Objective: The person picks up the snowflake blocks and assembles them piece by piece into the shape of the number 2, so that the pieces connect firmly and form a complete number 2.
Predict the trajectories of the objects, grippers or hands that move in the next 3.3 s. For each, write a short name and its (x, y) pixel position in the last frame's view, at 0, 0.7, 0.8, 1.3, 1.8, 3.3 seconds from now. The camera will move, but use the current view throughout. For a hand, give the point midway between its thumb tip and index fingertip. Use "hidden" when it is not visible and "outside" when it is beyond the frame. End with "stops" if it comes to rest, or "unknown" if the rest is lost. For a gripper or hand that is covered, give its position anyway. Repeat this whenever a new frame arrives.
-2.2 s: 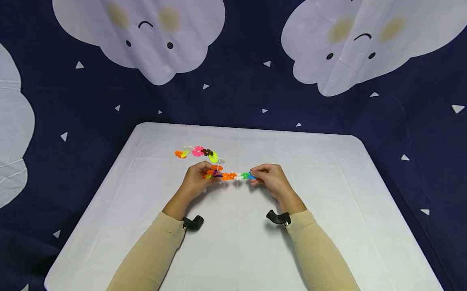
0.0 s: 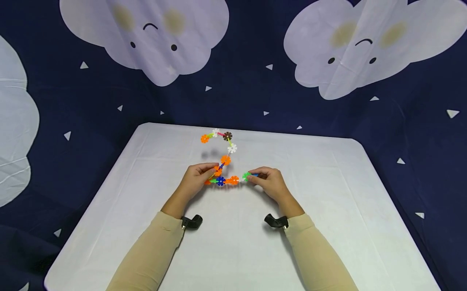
multicolored snowflake block number 2: (225, 160) (222, 159) (224, 161) (227, 168) (237, 170) (240, 171)
left hand: (218, 167) (215, 168) (216, 169) (218, 172) (228, 177) (228, 183)
right hand: (250, 176) (249, 176) (249, 177) (250, 183) (258, 181) (265, 186)

